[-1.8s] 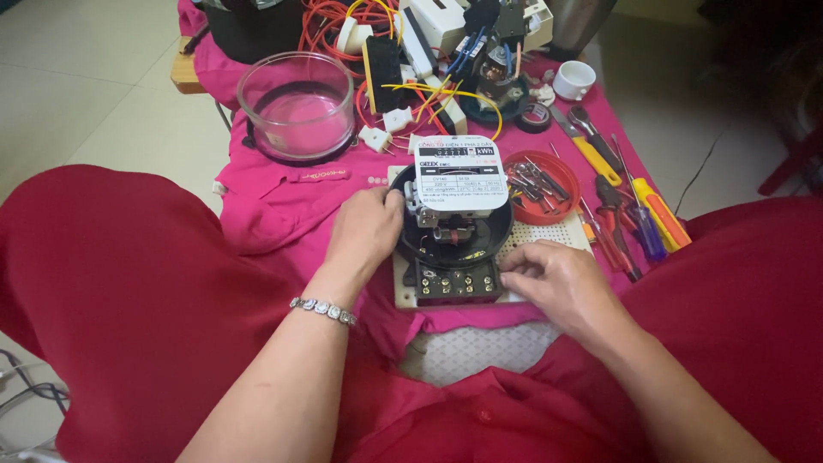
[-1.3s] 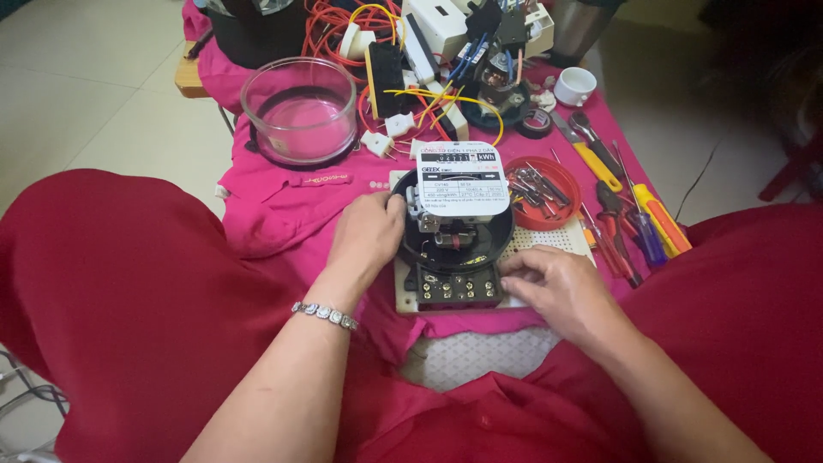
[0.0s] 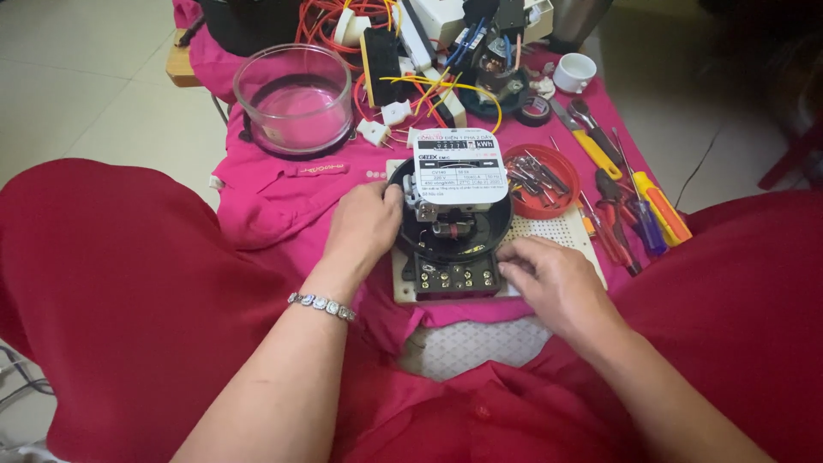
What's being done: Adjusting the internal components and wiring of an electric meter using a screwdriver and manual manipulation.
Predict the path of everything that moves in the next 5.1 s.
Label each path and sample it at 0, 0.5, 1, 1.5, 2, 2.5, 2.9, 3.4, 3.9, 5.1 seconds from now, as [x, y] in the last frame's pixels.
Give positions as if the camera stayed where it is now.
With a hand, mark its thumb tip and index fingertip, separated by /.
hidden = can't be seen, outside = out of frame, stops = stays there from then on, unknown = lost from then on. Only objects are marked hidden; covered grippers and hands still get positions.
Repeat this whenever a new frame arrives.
right hand: [506, 272]/[499, 265] [505, 278]/[500, 270] [505, 278]/[504, 272] [505, 278]/[499, 270] [544, 228]/[545, 221] [539, 189]/[534, 176] [555, 185]/[548, 172] [566, 181]/[549, 176] [564, 180]/[540, 174] [564, 182]/[546, 171]

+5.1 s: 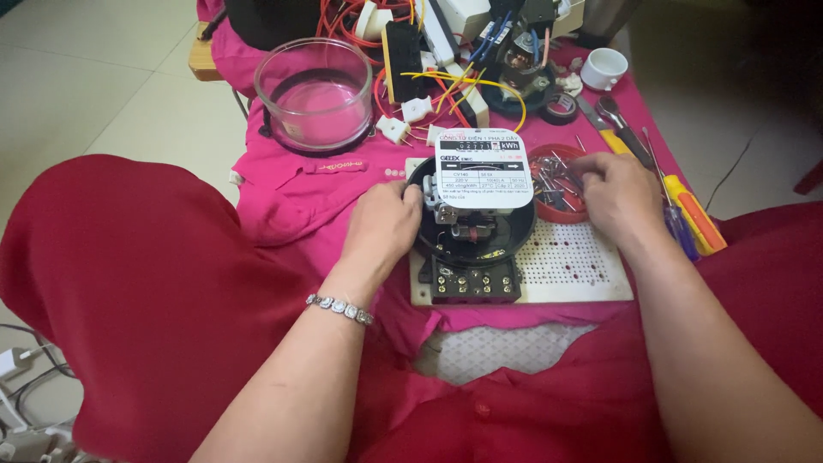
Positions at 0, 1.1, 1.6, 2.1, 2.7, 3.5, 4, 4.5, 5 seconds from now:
small metal screw: hidden hidden hidden [578, 179] [484, 254] [466, 259] [492, 253] stops
small metal screw: hidden hidden hidden hidden hidden [434, 256] [429, 271] stops
left hand: [413, 190]/[412, 205] [412, 189]/[412, 202] [413, 190]/[413, 204] [408, 194]/[408, 202] [440, 260]/[445, 245] [422, 254]/[424, 237] [421, 273]/[423, 263] [424, 280]/[431, 269] [423, 278]/[424, 268]
right hand: [590, 182]/[570, 170] [578, 181]/[575, 171] [572, 181]/[574, 174] [577, 194]/[580, 170] [496, 263]/[504, 242] [470, 261]/[480, 244] [496, 244]/[502, 238] stops

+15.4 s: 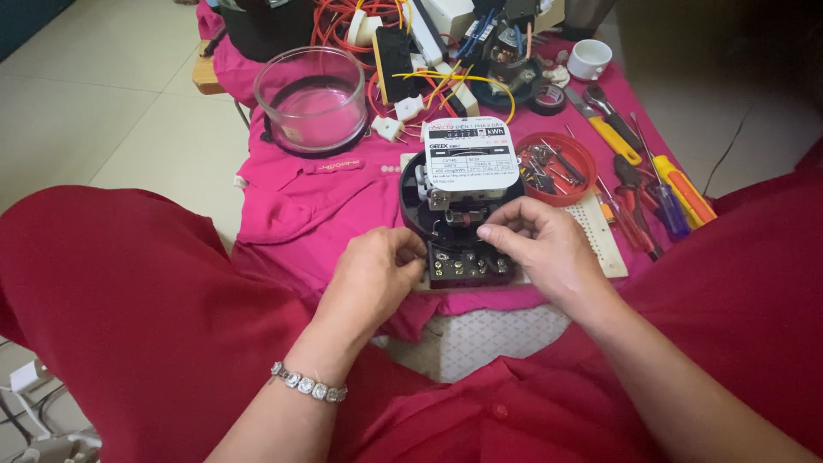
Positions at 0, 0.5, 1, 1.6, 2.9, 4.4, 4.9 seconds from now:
right hand: [488, 236]/[492, 228] [486, 235]/[490, 229] [486, 234]/[490, 228] [487, 233]/[491, 227] [482, 235]/[488, 227] [520, 265]/[520, 249] [616, 224]/[627, 218]

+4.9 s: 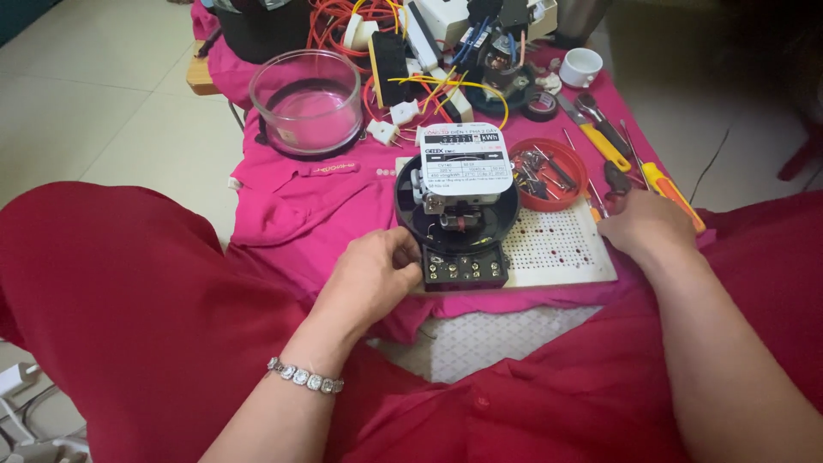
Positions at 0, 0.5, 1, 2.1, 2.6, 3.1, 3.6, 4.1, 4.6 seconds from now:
red-handled screwdriver: [602, 208] [601, 210] [654, 139] [590, 143] [503, 155] [466, 168] [455, 175] [454, 173] [462, 173]
right hand: [607, 230]/[617, 223] [607, 223]/[617, 220] [756, 114]/[681, 127] [550, 191]/[547, 188] [461, 192]/[456, 196] [438, 202]/[439, 204] [432, 212]/[444, 217] [426, 209]/[444, 223] [434, 221]/[436, 218]

